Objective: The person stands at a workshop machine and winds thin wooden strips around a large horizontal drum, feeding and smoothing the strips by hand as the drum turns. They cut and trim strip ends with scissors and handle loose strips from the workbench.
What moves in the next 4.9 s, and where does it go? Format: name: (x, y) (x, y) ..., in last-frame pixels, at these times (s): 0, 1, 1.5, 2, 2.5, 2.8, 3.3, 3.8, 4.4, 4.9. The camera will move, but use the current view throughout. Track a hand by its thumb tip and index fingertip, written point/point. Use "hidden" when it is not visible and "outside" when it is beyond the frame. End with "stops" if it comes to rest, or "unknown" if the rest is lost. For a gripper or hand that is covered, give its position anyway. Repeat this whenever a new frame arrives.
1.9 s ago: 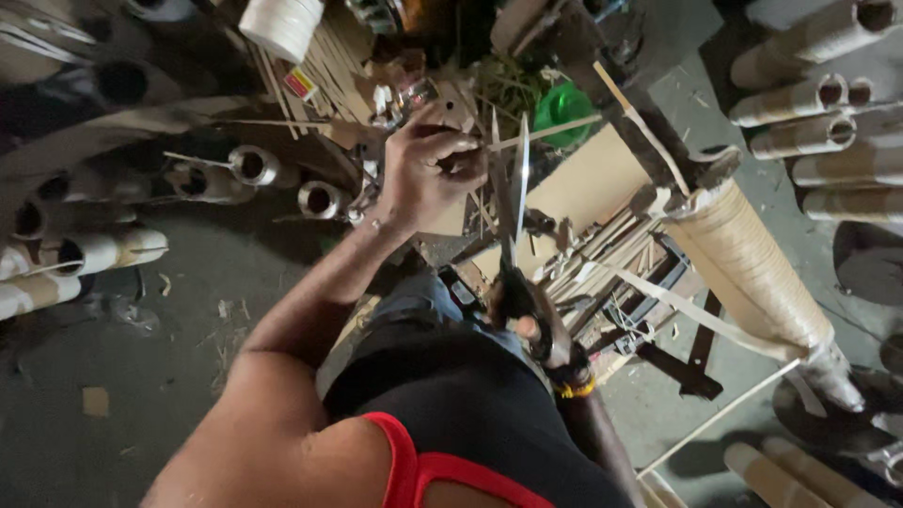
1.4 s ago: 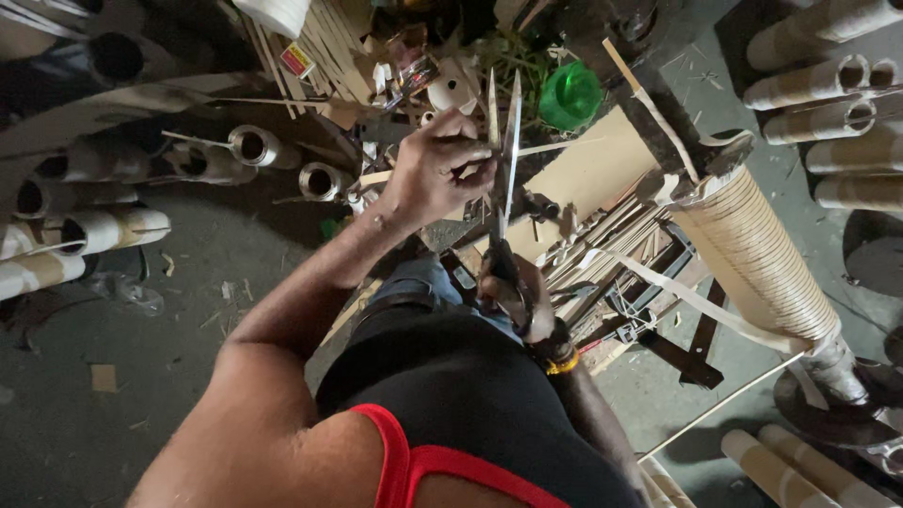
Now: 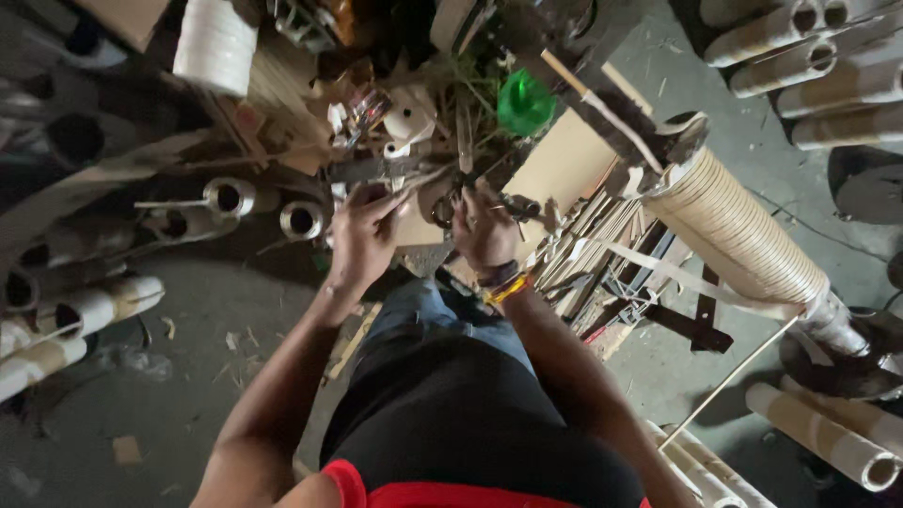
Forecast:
large black-handled scissors: (464, 172) (478, 197) stops
thin brown strip: (405, 192) (530, 211) (664, 299) (779, 356) (802, 377) (815, 388) (828, 372) (840, 407) (861, 475) (693, 350)
left hand: (403, 208)/(407, 188) (516, 221)/(517, 203) (653, 303)/(662, 294) (741, 338)/(731, 335) (774, 370)/(766, 368) (774, 368)/(768, 370) (769, 359)/(780, 362) (788, 385)/(805, 382) (728, 313)/(709, 288) (706, 289)/(693, 286)
right hand: (465, 200)/(471, 176) (562, 221)/(567, 194) (709, 319)/(755, 305) (814, 386)/(849, 396) (840, 398)/(847, 398) (861, 406)/(885, 421) outside (902, 424)/outside outside (773, 295)/(762, 301)

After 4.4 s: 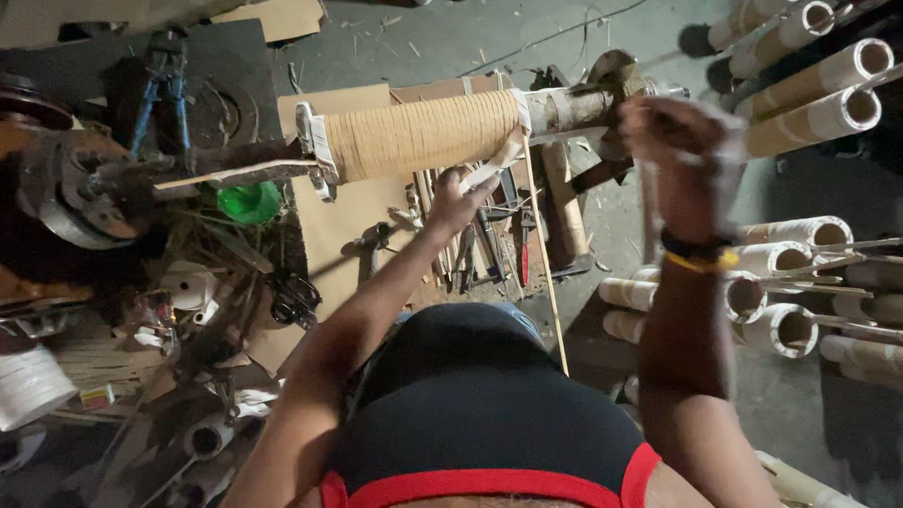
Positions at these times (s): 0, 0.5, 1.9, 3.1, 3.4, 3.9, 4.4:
thin brown strip: (648, 205) (538, 217) (535, 233) (535, 234) (532, 236) (535, 263) (535, 268)
white cloth tape: (487, 169) (498, 160) (496, 167) (497, 166) (495, 167) (530, 165) (546, 161)
left hand: (503, 179)/(488, 171) (490, 174)/(486, 179) (483, 188)/(477, 204) (486, 187)/(479, 205) (486, 185)/(478, 203) (561, 197)/(547, 205) (632, 181)/(626, 187)
right hand: (644, 126)/(647, 112) (533, 127)/(538, 137) (529, 164)/(521, 165) (527, 161)/(519, 160) (527, 162)/(519, 159) (525, 169)/(520, 165) (519, 170)/(522, 162)

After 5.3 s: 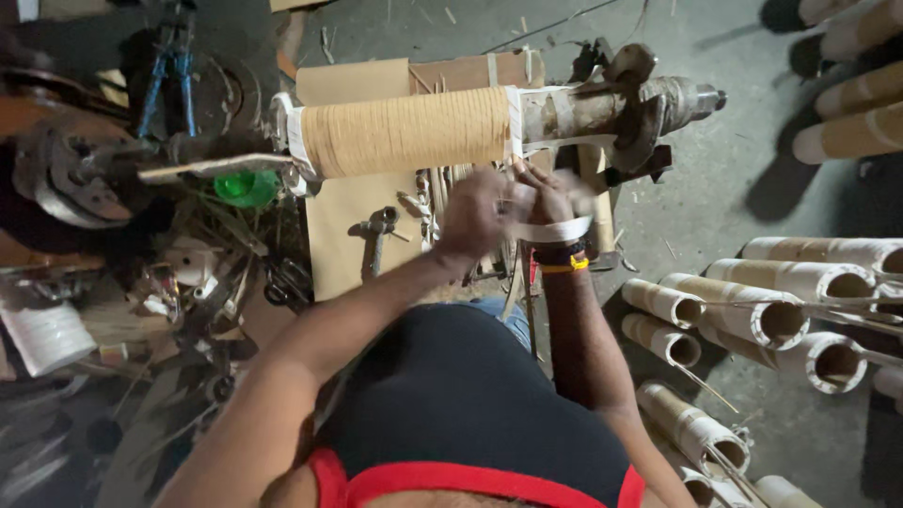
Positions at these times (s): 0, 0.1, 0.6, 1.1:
white cloth tape: (543, 230) (539, 228) (500, 184) (473, 212)
left hand: (531, 197)/(524, 194) (494, 178)/(491, 177) (480, 188)/(480, 196) (447, 253)/(442, 261)
right hand: (525, 170)/(514, 165) (526, 167)/(514, 170) (527, 165)/(515, 167) (537, 151)/(532, 170)

